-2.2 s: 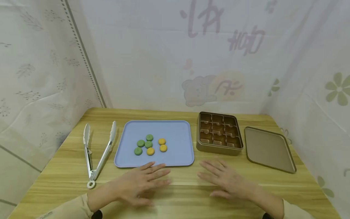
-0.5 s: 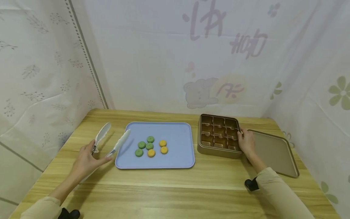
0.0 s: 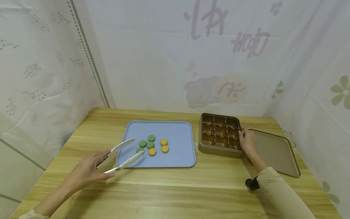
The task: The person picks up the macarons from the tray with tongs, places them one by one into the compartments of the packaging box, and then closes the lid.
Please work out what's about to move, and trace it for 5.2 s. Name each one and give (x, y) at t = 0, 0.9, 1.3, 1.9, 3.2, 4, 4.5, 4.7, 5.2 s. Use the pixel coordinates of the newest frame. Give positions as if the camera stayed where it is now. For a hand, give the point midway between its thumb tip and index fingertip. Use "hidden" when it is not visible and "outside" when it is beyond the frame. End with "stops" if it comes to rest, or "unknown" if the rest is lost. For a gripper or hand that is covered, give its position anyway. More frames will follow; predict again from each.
white-tipped metal tongs: (109, 163) (113, 163) (114, 163) (121, 158) (183, 137) (192, 136) (192, 136) (190, 135) (156, 139)
green macaron: (139, 150) (139, 150) (141, 151) (146, 145) (204, 134) (210, 136) (208, 141) stops
left hand: (106, 164) (112, 164) (112, 163) (117, 158) (180, 139) (189, 137) (190, 138) (186, 138) (152, 138)

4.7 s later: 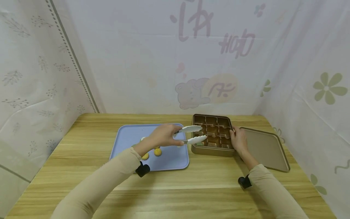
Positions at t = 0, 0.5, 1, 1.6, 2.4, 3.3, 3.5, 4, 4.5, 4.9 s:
white-tipped metal tongs: (181, 137) (147, 143) (110, 154) (109, 157) (108, 158) (145, 144) (161, 142) (183, 142) (192, 140) (195, 139)
green macaron: (135, 148) (135, 148) (135, 148) (135, 148) (134, 148) (170, 135) (185, 134) (205, 137) (213, 138) (215, 138)
left hand: (178, 140) (144, 142) (105, 153) (105, 157) (104, 157) (141, 144) (157, 142) (179, 142) (190, 141) (194, 140)

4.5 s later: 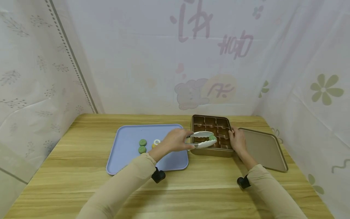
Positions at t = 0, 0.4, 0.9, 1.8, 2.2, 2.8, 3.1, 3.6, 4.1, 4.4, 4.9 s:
white-tipped metal tongs: (191, 141) (195, 140) (194, 140) (140, 145) (114, 152) (107, 156) (108, 156) (110, 149) (113, 147) (116, 144) (119, 142)
green macaron: (213, 138) (214, 139) (213, 141) (212, 146) stops
left hand: (190, 141) (193, 140) (193, 141) (137, 145) (110, 152) (103, 155) (104, 156) (107, 149) (109, 147) (113, 145) (116, 143)

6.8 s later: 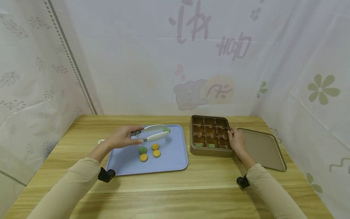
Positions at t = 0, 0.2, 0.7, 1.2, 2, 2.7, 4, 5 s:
white-tipped metal tongs: (142, 135) (152, 132) (170, 130) (180, 130) (183, 131) (167, 133) (110, 155) (118, 154)
green macaron: (166, 130) (176, 128) (192, 127) (200, 127) (200, 130) (197, 134) stops
left hand: (139, 135) (149, 133) (167, 131) (177, 131) (181, 134) (164, 134) (107, 156) (114, 155)

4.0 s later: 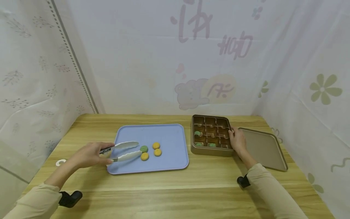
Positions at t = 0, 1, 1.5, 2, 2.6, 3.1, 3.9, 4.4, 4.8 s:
white-tipped metal tongs: (112, 153) (119, 153) (119, 153) (122, 147) (141, 136) (165, 132) (187, 130) (194, 133) (196, 132)
green macaron: (144, 148) (144, 148) (145, 148) (147, 139) (164, 125) (186, 123) (208, 125) (213, 129) (214, 130)
left hand: (109, 154) (115, 153) (115, 154) (118, 147) (137, 135) (161, 131) (185, 130) (192, 132) (194, 133)

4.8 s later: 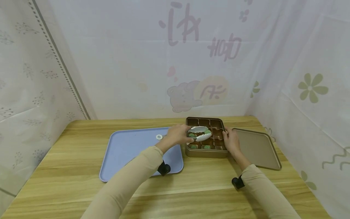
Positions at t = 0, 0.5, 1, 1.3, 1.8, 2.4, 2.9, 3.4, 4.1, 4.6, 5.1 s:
white-tipped metal tongs: (190, 134) (191, 134) (188, 135) (175, 138) (144, 153) (115, 171) (110, 174) (111, 174) (111, 174) (119, 162) (139, 146)
yellow macaron: (139, 163) (139, 163) (139, 163) (139, 163) (139, 163) (139, 163) (139, 163) (139, 163) (140, 162) (147, 148) (163, 135)
left hand: (188, 135) (189, 136) (186, 134) (173, 138) (141, 153) (113, 171) (109, 175) (110, 175) (110, 174) (117, 161) (136, 146)

